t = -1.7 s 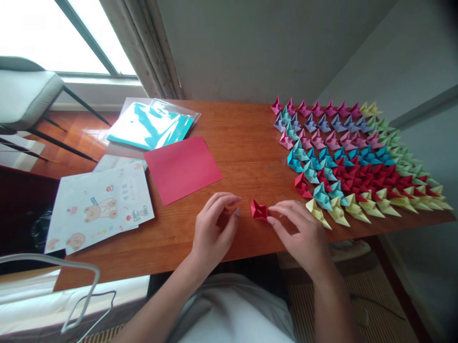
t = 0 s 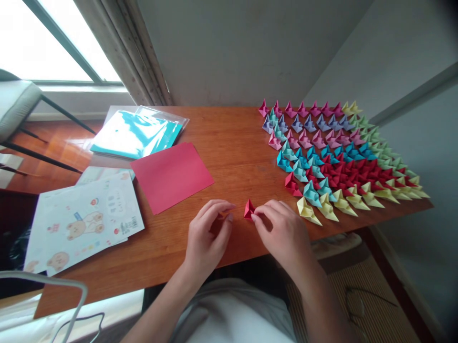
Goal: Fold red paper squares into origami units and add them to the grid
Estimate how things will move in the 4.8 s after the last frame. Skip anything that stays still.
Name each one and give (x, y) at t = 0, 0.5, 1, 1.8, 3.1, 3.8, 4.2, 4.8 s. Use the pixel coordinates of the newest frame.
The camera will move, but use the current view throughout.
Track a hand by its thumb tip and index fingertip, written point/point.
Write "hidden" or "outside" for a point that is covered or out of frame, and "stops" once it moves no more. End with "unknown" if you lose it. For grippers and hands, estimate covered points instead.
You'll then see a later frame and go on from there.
red origami unit: (250, 211) (251, 211) (255, 215) hidden (360, 163) hidden hidden hidden
left hand: (230, 216)/(237, 212) (230, 215)/(237, 212) (231, 216)/(237, 213) (232, 215)/(238, 213) (232, 216)/(238, 214) (208, 211)/(208, 192) (205, 213)/(201, 192) (205, 213)/(202, 191)
right hand: (256, 215)/(256, 220) (260, 213)/(259, 220) (269, 216)/(265, 222) unknown

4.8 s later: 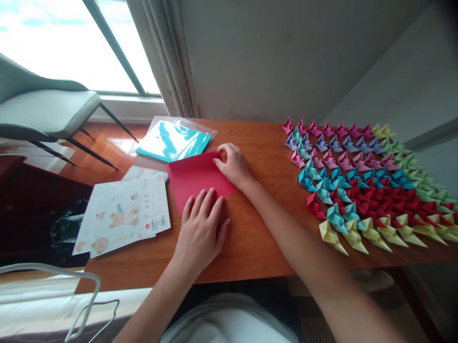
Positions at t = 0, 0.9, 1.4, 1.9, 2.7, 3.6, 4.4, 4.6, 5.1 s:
red paper square: (200, 179) (196, 171) (256, 193) (260, 240) (248, 239) (253, 222) stops
left hand: (225, 220)/(225, 198) (223, 220)/(229, 206) (222, 220)/(227, 203) (232, 239)/(243, 224) (223, 239)/(235, 223) (265, 273)/(265, 238) (263, 265)/(264, 234) (257, 260)/(263, 232) (233, 225)/(231, 201)
right hand: (216, 158)/(214, 155) (222, 150)/(220, 150) (282, 169)/(286, 169) (280, 211)/(277, 209) (273, 267)/(261, 263) (278, 220)/(273, 211) (276, 222)/(277, 221) (276, 219)/(275, 214) (284, 225)/(282, 223)

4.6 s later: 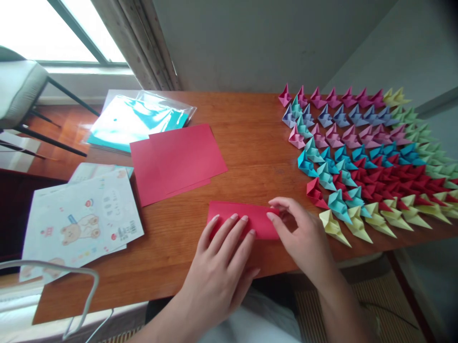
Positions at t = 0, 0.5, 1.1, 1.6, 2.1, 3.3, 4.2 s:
red paper square: (243, 220) (241, 228) (245, 234) stops
left hand: (250, 263)/(256, 233) (218, 230)/(215, 201) (215, 228)/(211, 216) stops
right hand: (271, 214)/(270, 209) (280, 224)/(278, 223) (281, 217)/(285, 214) stops

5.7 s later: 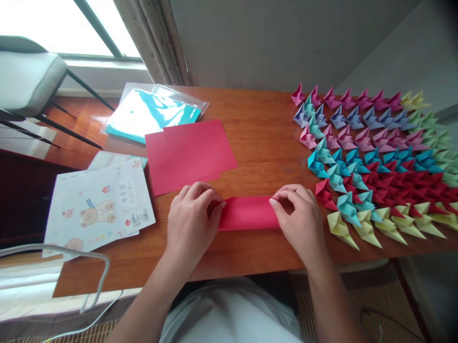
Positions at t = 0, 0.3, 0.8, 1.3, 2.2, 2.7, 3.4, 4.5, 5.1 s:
red paper square: (248, 213) (248, 212) (249, 212) (251, 207) (249, 209) (243, 215) (244, 212) (259, 248) (260, 250)
left hand: (219, 201)/(221, 204) (221, 200)/(225, 196) (233, 206)/(231, 206) (244, 218)/(247, 216) (245, 217)/(247, 210) (208, 229)/(220, 210) (234, 243)/(244, 230) (244, 242)/(246, 229) (250, 235)/(250, 236)
right hand: (275, 200)/(275, 204) (274, 199)/(275, 199) (264, 200)/(270, 202) (256, 207)/(254, 207) (265, 218)/(261, 208) (258, 217)/(256, 206) (260, 230)/(256, 224) (264, 237)/(263, 230) (269, 233)/(265, 234)

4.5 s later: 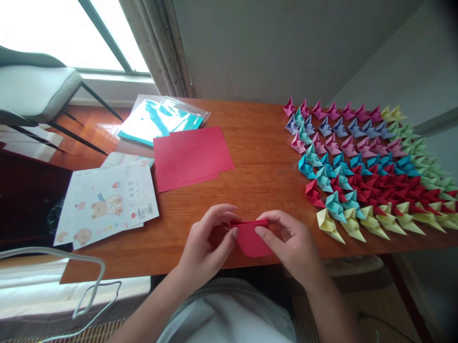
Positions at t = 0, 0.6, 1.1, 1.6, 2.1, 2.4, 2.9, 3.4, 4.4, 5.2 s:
red paper square: (252, 237) (253, 239) (254, 238) (267, 238) (266, 241) (261, 240) (260, 239) (261, 238) (270, 230) (263, 228)
left hand: (239, 231)/(240, 219) (244, 225)/(244, 227) (243, 226)/(244, 225) (248, 230)/(248, 231) (254, 230)/(251, 225) (251, 226)/(248, 229) (244, 219)/(243, 222) (248, 225)/(247, 236) (254, 235)/(244, 252) (251, 238)/(267, 215)
right hand: (257, 228)/(256, 223) (261, 223)/(257, 225) (261, 222)/(259, 227) (275, 224)/(273, 228) (276, 224)/(275, 226) (274, 225)/(273, 229) (275, 225)/(274, 229) (278, 220)/(277, 226) (289, 215)/(289, 219) (273, 212)/(270, 211)

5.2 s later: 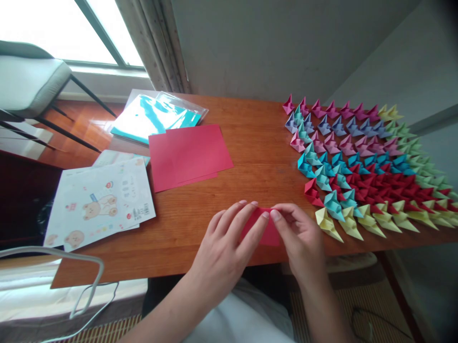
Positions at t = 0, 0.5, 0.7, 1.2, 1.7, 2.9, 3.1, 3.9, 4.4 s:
red paper square: (263, 228) (264, 232) (257, 234) (246, 225) (245, 225) (242, 226) stops
left hand: (250, 238)/(267, 215) (266, 278)/(258, 216) (257, 284)/(258, 248) (229, 228)/(235, 217) (227, 224)/(237, 211) (230, 222)/(239, 208) stops
right hand: (273, 213)/(270, 211) (270, 212)/(268, 213) (270, 213)/(269, 212) (263, 208)/(264, 207) (263, 215)/(262, 214) (260, 236)/(246, 228) stops

